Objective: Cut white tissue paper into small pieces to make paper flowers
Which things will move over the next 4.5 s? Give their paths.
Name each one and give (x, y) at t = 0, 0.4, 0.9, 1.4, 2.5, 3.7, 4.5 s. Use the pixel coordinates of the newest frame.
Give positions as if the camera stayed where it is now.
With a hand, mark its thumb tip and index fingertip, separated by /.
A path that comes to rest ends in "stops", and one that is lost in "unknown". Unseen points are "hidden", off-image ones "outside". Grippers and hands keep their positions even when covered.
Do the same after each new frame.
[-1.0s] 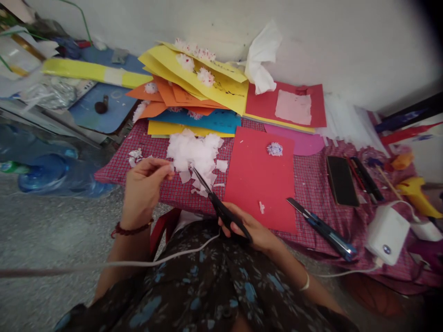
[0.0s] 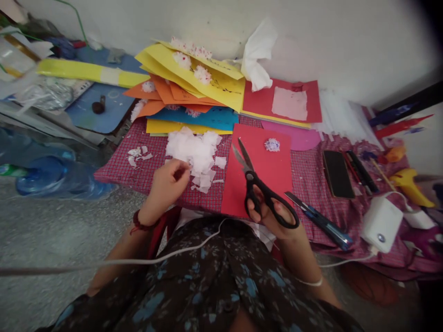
black-handled scissors: (258, 184) (299, 187) (309, 172) (305, 176) (309, 174) stops
left hand: (189, 174)/(191, 173) (200, 181)/(203, 186) (185, 143)/(188, 137) (224, 162)/(229, 159) (216, 184)/(214, 187) (267, 205)/(266, 206) (149, 141)/(151, 132)
right hand: (272, 202)/(250, 192) (301, 202)/(297, 186) (310, 186)/(318, 174) (313, 191)/(315, 181) (307, 217)/(301, 214) (294, 208)/(289, 206) (279, 186)/(272, 178)

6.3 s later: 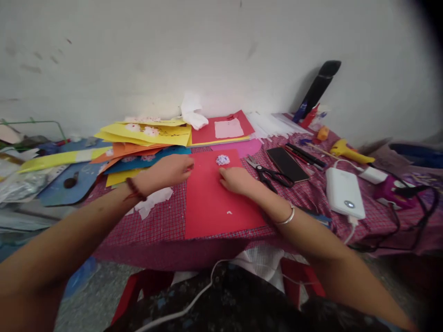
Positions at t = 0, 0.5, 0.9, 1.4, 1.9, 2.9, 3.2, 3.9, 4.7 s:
pale pink tissue sheet: (228, 128) (228, 128) (228, 128) (228, 128) (228, 129) (216, 149) (203, 188) (217, 215) (218, 213)
left hand: (188, 169)/(188, 172) (229, 157)/(225, 155) (232, 147)/(226, 144) (236, 133)/(236, 137) (218, 131)/(217, 134) (206, 160)/(205, 163) (197, 215)/(202, 216) (208, 246)/(214, 235) (200, 227)/(202, 229)
right hand: (222, 179)/(222, 176) (220, 187)/(219, 182) (218, 186)/(218, 182) (217, 187)/(217, 183) (216, 187)/(215, 183) (218, 186)/(215, 184) (233, 182)/(226, 173) (241, 223)/(231, 224) (237, 231)/(229, 211)

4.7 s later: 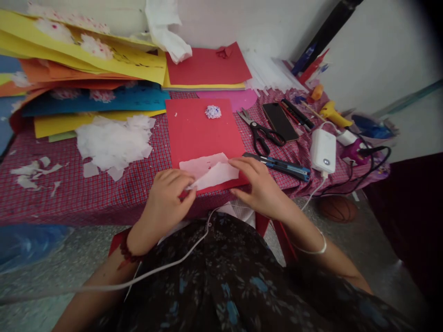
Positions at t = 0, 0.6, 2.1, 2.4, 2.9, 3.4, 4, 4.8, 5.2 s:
pale pink tissue sheet: (210, 172) (230, 186) (203, 166) (203, 166) (205, 167) (206, 168) (205, 168) (195, 179) (200, 195)
left hand: (194, 186)/(196, 188) (207, 189)/(207, 192) (180, 167)/(171, 179) (181, 168)/(175, 170) (207, 205)/(205, 172) (194, 160)/(194, 155) (190, 166)/(188, 164) (211, 229)/(212, 233) (216, 199)/(216, 194)
right hand: (232, 188)/(226, 168) (243, 185)/(248, 186) (225, 163)/(223, 148) (225, 163)/(221, 148) (209, 200)/(209, 162) (226, 158)/(219, 151) (226, 160)/(223, 160) (214, 196)/(212, 200) (219, 220)/(216, 216)

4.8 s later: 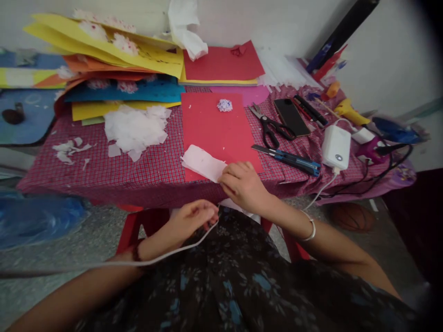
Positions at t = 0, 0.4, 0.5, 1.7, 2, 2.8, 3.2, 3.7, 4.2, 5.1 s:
black-handled scissors: (269, 125) (269, 125) (269, 125) (260, 195) (256, 219) (251, 236) (246, 229) (243, 224) (241, 223) (239, 223)
pale pink tissue sheet: (205, 164) (208, 178) (211, 180) (197, 185) (197, 187) (192, 189) (196, 200) (198, 196) (196, 194) (203, 200)
left hand: (217, 210)/(218, 215) (223, 183)/(224, 180) (225, 182)/(225, 178) (210, 193)/(214, 184) (196, 189)/(206, 184) (207, 205)/(206, 192) (216, 217)/(215, 204) (213, 220)/(214, 207) (207, 208)/(206, 202) (213, 209)/(214, 212)
right hand: (222, 181)/(220, 186) (225, 203)/(223, 200) (233, 195)/(228, 189) unknown

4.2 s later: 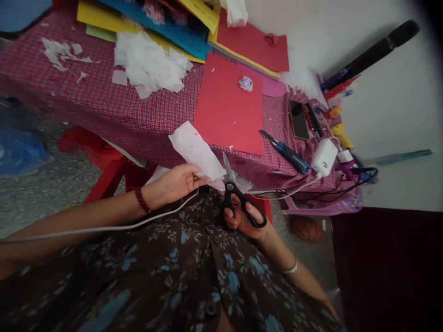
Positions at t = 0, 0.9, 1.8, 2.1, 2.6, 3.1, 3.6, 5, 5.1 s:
black-handled scissors: (233, 191) (232, 190) (232, 183) (233, 182) (230, 185) (231, 185) (233, 183) (264, 129) (264, 129)
pale pink tissue sheet: (197, 153) (203, 160) (210, 166) (211, 164) (208, 166) (209, 165) (214, 178) (207, 123) (204, 122)
left hand: (204, 170)/(205, 164) (210, 172)/(210, 175) (212, 179)/(216, 180) (207, 162)/(213, 158) (202, 150)/(209, 152) (205, 156)/(208, 160) (211, 167)/(211, 171) (195, 133)/(189, 133) (191, 134)/(185, 137)
right hand: (247, 203)/(224, 195) (247, 201)/(222, 195) (248, 193)/(229, 193) (249, 191)/(230, 192) (246, 194)/(228, 194) (244, 197)/(227, 192) (247, 195)/(227, 192) (238, 137)/(232, 127) (226, 138)/(218, 128)

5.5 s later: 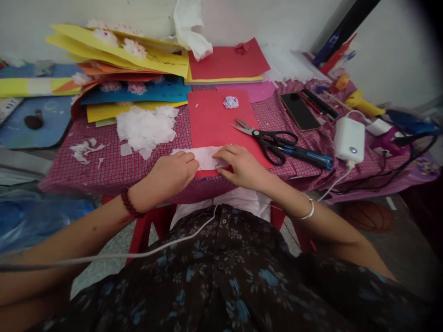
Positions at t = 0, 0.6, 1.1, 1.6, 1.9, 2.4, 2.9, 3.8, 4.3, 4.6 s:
pale pink tissue sheet: (202, 158) (204, 156) (197, 153) (198, 154) (202, 150) (207, 150) (200, 131) (204, 103) (209, 95) (208, 102)
left hand: (194, 170)/(190, 173) (196, 161)/(192, 159) (182, 158)/(179, 157) (177, 153)/(177, 153) (179, 151)/(186, 143) (193, 151)/(191, 158) (194, 128)/(198, 124) (169, 57)/(194, 81) (213, 90)/(209, 93) (206, 89)/(200, 94)
right hand: (219, 169)/(212, 161) (218, 152)/(219, 157) (219, 149)/(224, 156) (220, 151)/(222, 152) (230, 144)/(222, 137) (216, 157)/(210, 149) (218, 137)/(221, 136) (213, 104)/(219, 121) (213, 95)/(216, 113) (211, 100)/(216, 118)

